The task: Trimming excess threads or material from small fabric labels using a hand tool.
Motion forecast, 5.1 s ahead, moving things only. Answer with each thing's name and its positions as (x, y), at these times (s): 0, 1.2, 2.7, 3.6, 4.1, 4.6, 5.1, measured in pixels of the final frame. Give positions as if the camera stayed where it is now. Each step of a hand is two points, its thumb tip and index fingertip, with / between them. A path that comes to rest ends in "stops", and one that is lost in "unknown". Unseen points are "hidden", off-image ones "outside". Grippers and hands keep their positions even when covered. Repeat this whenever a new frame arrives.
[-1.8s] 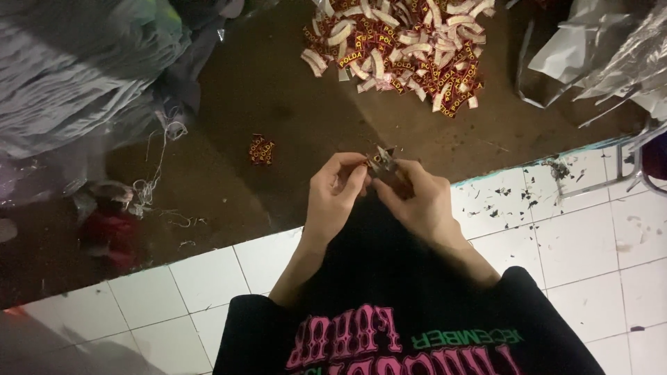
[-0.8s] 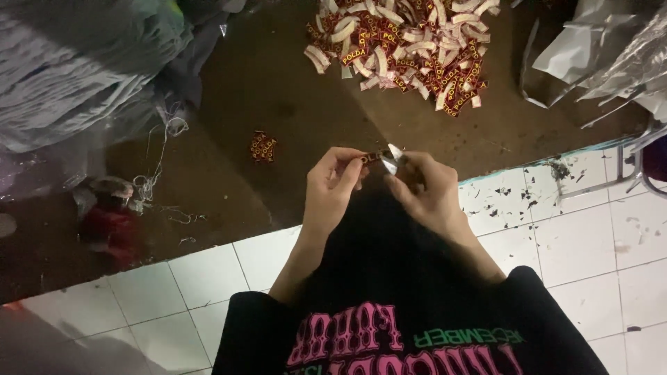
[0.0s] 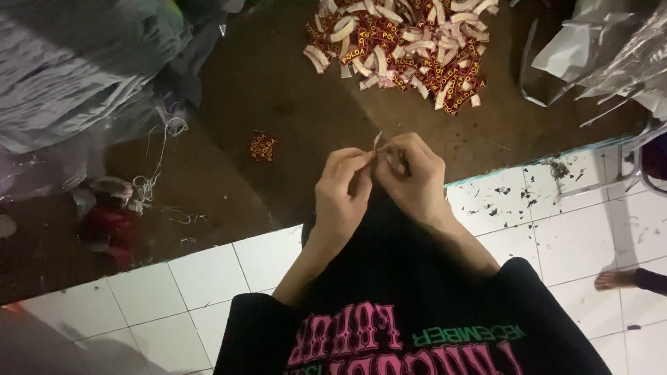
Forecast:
metal thread snips: (393, 159) (394, 158) (379, 159) (394, 172) (380, 165) (401, 160) (395, 164)
maroon POLDA fabric label: (376, 146) (372, 146) (356, 149) (374, 168) (361, 160) (361, 156) (354, 173)
left hand: (369, 165)/(374, 156) (368, 160)/(371, 156) (349, 159)/(354, 153) (372, 175)/(376, 174) (353, 165)/(363, 163) (352, 165)/(362, 156) (362, 171)/(366, 168)
right hand: (380, 156)/(382, 151) (381, 157)/(384, 158) (374, 173)/(383, 153) (383, 174)/(381, 172) (373, 179)/(385, 161) (386, 175)/(399, 154) (377, 163)/(377, 160)

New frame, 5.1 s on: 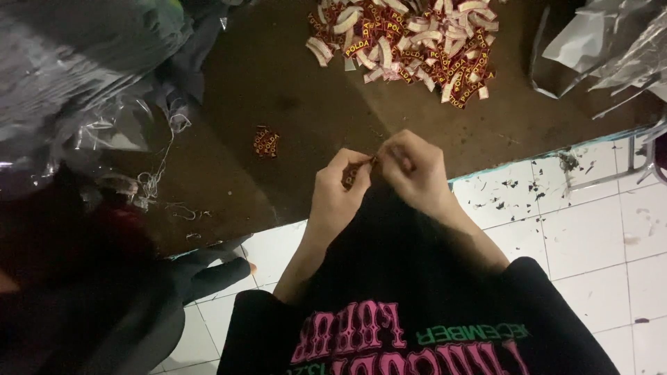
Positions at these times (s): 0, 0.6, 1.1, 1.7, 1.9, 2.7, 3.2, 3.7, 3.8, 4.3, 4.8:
metal thread snips: (401, 159) (409, 151) (395, 165) (389, 164) (385, 164) (398, 158) (393, 160) (387, 156) (388, 156) (409, 171) (398, 168)
maroon POLDA fabric label: (360, 169) (373, 158) (365, 159) (363, 157) (365, 156) (364, 155) (370, 159) (361, 174) (354, 173) (352, 165) (352, 166)
left hand: (368, 167)/(371, 164) (368, 162)/(375, 160) (358, 156)/(368, 158) (358, 159)/(364, 161) (359, 159)/(366, 162) (359, 160)/(367, 158) (366, 163)/(376, 157) (375, 167)/(377, 159) (370, 164)/(375, 163) (361, 158)/(369, 156) (361, 158)/(365, 158)
right hand: (382, 159)/(383, 155) (388, 152)/(385, 148) (383, 179)/(397, 158) (376, 176)/(386, 156) (379, 172)/(381, 163) (389, 176)/(398, 152) (384, 165)/(390, 155) (377, 164)/(388, 155) (381, 165)/(391, 159) (396, 180)/(400, 164) (389, 180)/(399, 160)

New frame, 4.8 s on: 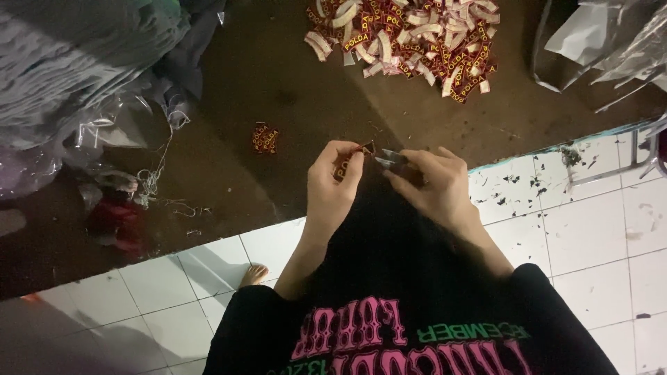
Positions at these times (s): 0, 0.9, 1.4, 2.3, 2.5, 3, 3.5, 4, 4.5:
metal thread snips: (397, 164) (393, 162) (394, 166) (438, 126) (436, 128) (396, 168) (396, 162) (389, 163) (385, 166)
maroon POLDA fabric label: (350, 161) (354, 162) (357, 173) (380, 144) (381, 145) (377, 143) (375, 144) (382, 141) (382, 142)
left hand: (359, 153)/(363, 153) (363, 159)/(369, 157) (372, 166)/(377, 162) (333, 143)/(358, 154) (364, 156)/(370, 155) (356, 152)/(363, 156) (362, 156)/(369, 162) (361, 157)/(368, 161) (356, 155)/(367, 159)
right hand: (388, 176)/(398, 155) (388, 176)/(392, 163) (383, 155)/(377, 150) (399, 135)/(403, 154) (406, 134)/(402, 144) (388, 180)/(402, 159) (379, 175)/(397, 157) (381, 179)/(389, 159) (381, 179)/(390, 162)

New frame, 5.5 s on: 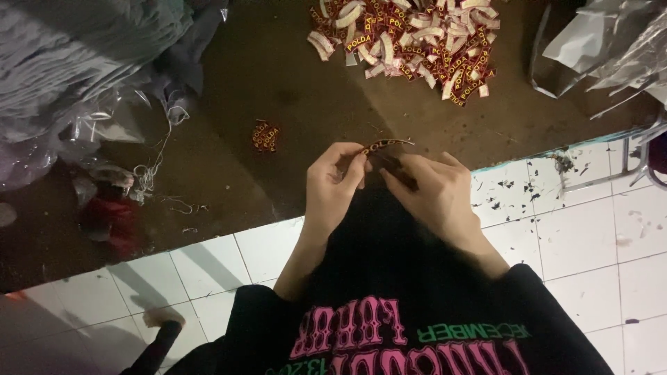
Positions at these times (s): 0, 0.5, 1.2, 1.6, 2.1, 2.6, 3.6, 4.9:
metal thread snips: (396, 169) (384, 166) (405, 157) (425, 149) (402, 162) (398, 164) (397, 163) (415, 152)
maroon POLDA fabric label: (384, 144) (379, 142) (378, 144) (384, 149) (382, 146) (385, 145) (379, 147) (367, 159)
left hand: (366, 158)/(371, 155) (363, 160)/(369, 159) (360, 158)/(367, 153) (369, 163)/(377, 157) (363, 159)/(372, 150) (369, 158)/(375, 156) (362, 156)/(369, 154) (386, 162)/(380, 148)
right hand: (384, 178)/(398, 168) (375, 178)/(378, 167) (392, 168)/(403, 157) (396, 156)/(400, 143) (387, 172)/(405, 155) (382, 176)/(398, 161) (385, 180)/(398, 159) (388, 155)/(390, 156)

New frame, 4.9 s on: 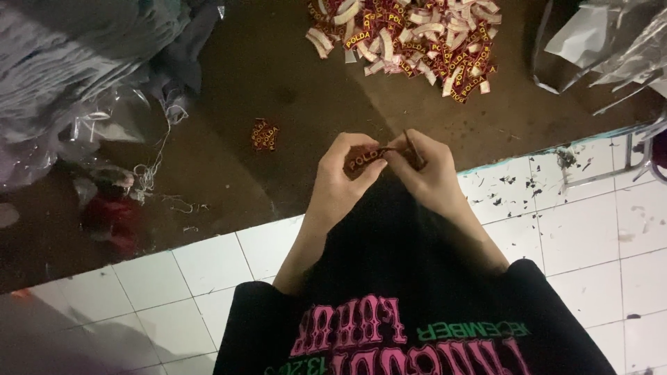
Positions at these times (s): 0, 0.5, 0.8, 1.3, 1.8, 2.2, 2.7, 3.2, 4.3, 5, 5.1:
metal thread snips: (414, 151) (416, 153) (412, 173) (403, 169) (397, 177) (397, 165) (389, 165) (423, 147) (385, 145) (416, 89) (415, 81)
maroon POLDA fabric label: (366, 158) (376, 157) (382, 152) (378, 148) (371, 144) (377, 146) (373, 154) (367, 149) (318, 140) (269, 130) (267, 130)
left hand: (385, 161)/(378, 147) (374, 162)/(378, 155) (373, 158)/(376, 157) (373, 162)/(378, 158) (364, 158)/(369, 153) (370, 161)/(372, 155) (366, 163)/(373, 161) (359, 159)/(365, 155) (313, 147)/(316, 150) (276, 139)/(262, 135) (279, 141)/(268, 137)
right hand: (387, 154)/(389, 155) (392, 156)/(389, 158) (387, 165)/(391, 156) (383, 157)/(385, 151) (383, 171)/(384, 170) (381, 161)/(381, 154) (378, 159)/(380, 155) (403, 145)/(406, 145) (368, 149)/(367, 142) (405, 91)/(413, 85) (409, 84)/(420, 80)

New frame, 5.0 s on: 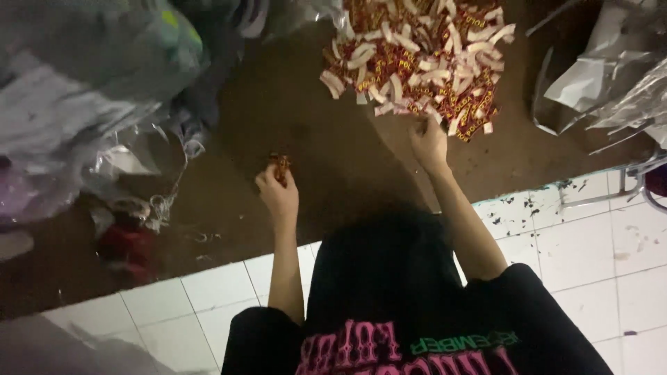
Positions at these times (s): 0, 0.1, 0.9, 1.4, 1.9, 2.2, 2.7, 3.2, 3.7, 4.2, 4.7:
metal thread snips: (421, 127) (420, 118) (437, 169) (416, 224) (414, 209) (405, 208) (398, 211) (404, 213) (407, 208) (401, 208) (399, 210)
maroon POLDA fabric label: hidden (429, 109) (402, 170) (410, 197) (410, 197) (406, 195) (401, 196) (401, 197) (399, 195) stops
left hand: (286, 172)/(273, 168) (289, 173)/(279, 170) (384, 185)/(387, 173) (385, 200)/(397, 192) (386, 209)/(400, 210) (384, 211)/(393, 209) (379, 212)/(390, 211) (377, 210)/(386, 204) (381, 210)/(386, 204) (381, 210)/(385, 211) (377, 208)/(384, 209)
right hand: (411, 128)/(418, 122) (414, 121)/(425, 117) (412, 182)/(413, 173) (404, 238)/(420, 219) (397, 222)/(416, 205) (397, 218)/(403, 210) (390, 226)/(398, 209) (392, 224)/(402, 211) (396, 222)/(409, 210) (391, 225)/(405, 213) (394, 225)/(401, 211)

